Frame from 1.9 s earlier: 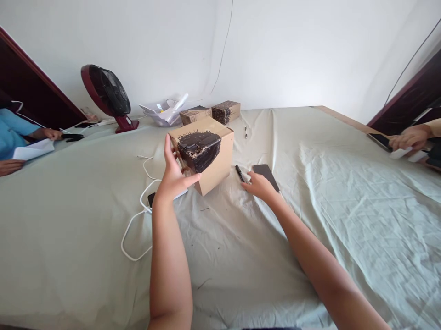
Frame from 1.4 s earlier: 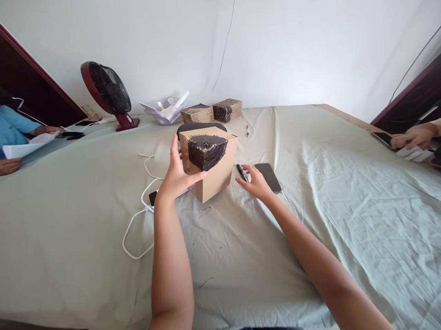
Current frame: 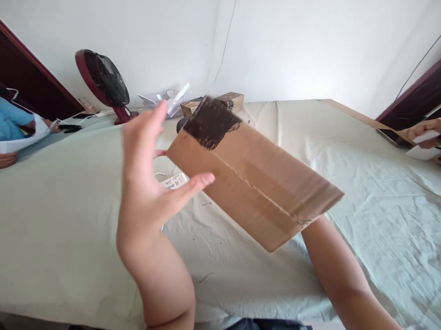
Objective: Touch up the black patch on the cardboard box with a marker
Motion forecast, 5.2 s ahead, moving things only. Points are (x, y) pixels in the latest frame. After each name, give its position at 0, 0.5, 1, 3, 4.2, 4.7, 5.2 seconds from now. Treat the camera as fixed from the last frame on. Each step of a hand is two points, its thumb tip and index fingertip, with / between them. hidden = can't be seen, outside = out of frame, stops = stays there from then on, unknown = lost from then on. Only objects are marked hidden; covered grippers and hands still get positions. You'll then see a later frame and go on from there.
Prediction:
cardboard box with black patch: (249, 174) (254, 141) (234, 131) (220, 147) (234, 171) (251, 142) (263, 157)
left hand: (218, 175)/(186, 110) (222, 157)/(198, 121) (192, 159)/(175, 114) (205, 180)/(194, 134) (192, 174)/(179, 124) (239, 176)/(294, 174) (257, 170)/(261, 136)

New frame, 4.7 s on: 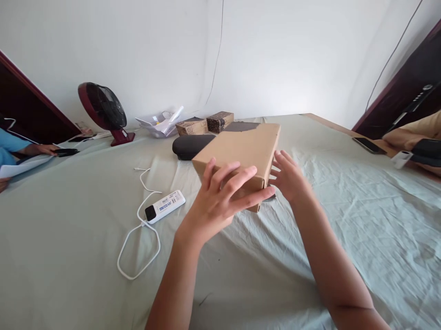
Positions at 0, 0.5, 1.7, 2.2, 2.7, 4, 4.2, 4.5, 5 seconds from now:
cardboard box with black patch: (239, 160) (251, 173) (241, 173) (243, 173) (214, 179) (209, 184) (206, 187) (207, 188) (219, 184)
black marker: (242, 192) (242, 192) (242, 192) (242, 192) (242, 192) (241, 190) (257, 190) (272, 175) (267, 197)
left hand: (231, 192)/(274, 189) (246, 186)/(246, 157) (211, 195)/(202, 143) (210, 194)/(203, 144) (207, 190)/(187, 148) (203, 192)/(193, 155) (206, 187)/(191, 152) (219, 189)/(197, 150) (230, 203)/(226, 152)
right hand: (279, 148)/(263, 150) (267, 174)/(268, 136) (267, 203)/(262, 147) (265, 205)/(258, 148) (241, 184)/(240, 166) (239, 193)/(235, 183) (249, 185)/(244, 183) (259, 170)/(261, 170) (243, 185)/(244, 189)

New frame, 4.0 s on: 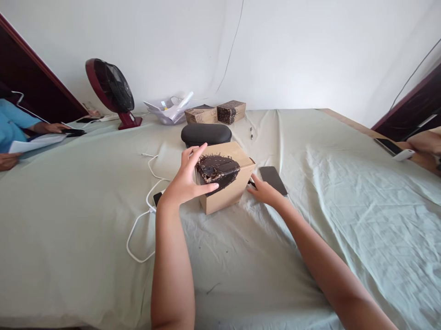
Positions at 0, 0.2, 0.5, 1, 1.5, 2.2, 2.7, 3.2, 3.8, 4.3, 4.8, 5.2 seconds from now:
cardboard box with black patch: (225, 176) (222, 178) (222, 179) (236, 177) (242, 179) (257, 181) (255, 176) (228, 168) (225, 168) (230, 167) stops
black marker: (252, 184) (272, 186) (304, 172) (300, 196) (305, 180) (303, 210) (316, 198) (281, 169) (257, 179) (293, 178) (304, 200) (300, 197)
black marker cap: hidden (248, 177) (248, 177) (248, 177) (248, 177) (248, 177) (248, 177) (248, 177) (249, 177) (264, 169) (243, 171) (250, 177)
left hand: (216, 184)/(208, 144) (220, 179)/(207, 140) (233, 182)/(214, 138) (245, 197)/(247, 143) (240, 202)/(238, 142) (251, 190)/(224, 135) (251, 187)/(227, 136) (222, 175)/(197, 140) (212, 170)/(203, 145) (209, 159)/(213, 163) (234, 168)/(236, 166) (240, 170)/(243, 171)
right hand: (249, 187)/(246, 176) (262, 180)/(256, 177) (286, 165)/(286, 164) (265, 180)/(268, 184) (279, 170)/(279, 178) (271, 190)/(271, 191) (287, 182)/(282, 178) (271, 165)/(264, 161) (252, 180)/(251, 178) (266, 178)/(279, 174) (304, 196)/(288, 180) (289, 187)/(278, 187)

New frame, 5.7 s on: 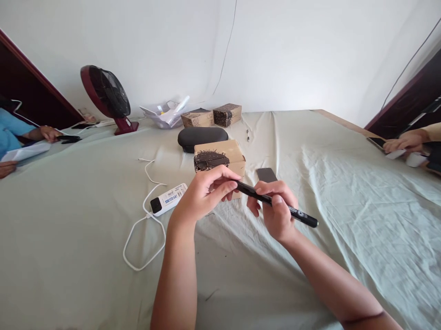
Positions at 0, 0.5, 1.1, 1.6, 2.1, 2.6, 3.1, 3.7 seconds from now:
cardboard box with black patch: (220, 165) (220, 165) (220, 165) (216, 166) (218, 129) (220, 140) (207, 148) (221, 152)
black marker: (281, 206) (272, 181) (252, 180) (247, 186) stops
black marker cap: (245, 189) (245, 164) (250, 170) hidden hidden hidden hidden hidden
left hand: (240, 183)/(239, 184) (210, 169)/(214, 166) (206, 176)/(200, 152) (200, 169)/(199, 171) (174, 161)/(173, 162) (182, 171)/(174, 151) (187, 183)/(141, 136) (194, 186)/(163, 136)
right hand: (273, 193)/(260, 196) (268, 176)/(267, 176) (249, 185)/(247, 177) (244, 189)/(241, 180) (254, 177)/(277, 121) (250, 182)/(284, 111) (244, 189)/(274, 113) (268, 169)/(268, 115)

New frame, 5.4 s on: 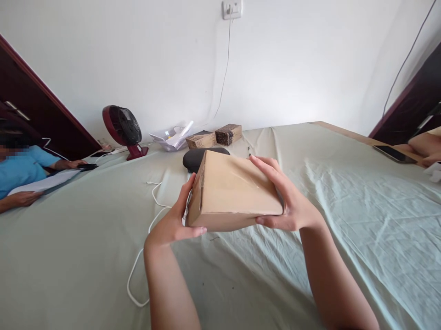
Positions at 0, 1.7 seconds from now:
cardboard box with black patch: (234, 192) (233, 224)
right hand: (254, 221)/(248, 158) (252, 188)/(231, 189)

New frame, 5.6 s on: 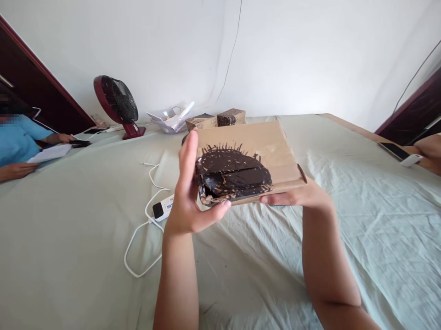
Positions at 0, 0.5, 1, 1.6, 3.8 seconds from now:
cardboard box with black patch: (248, 165) (222, 168) (210, 169) (206, 169) (228, 168)
left hand: (235, 206)/(195, 130) (221, 202)/(167, 127) (209, 207)/(151, 129) (203, 192)/(146, 127) (197, 209)/(181, 161)

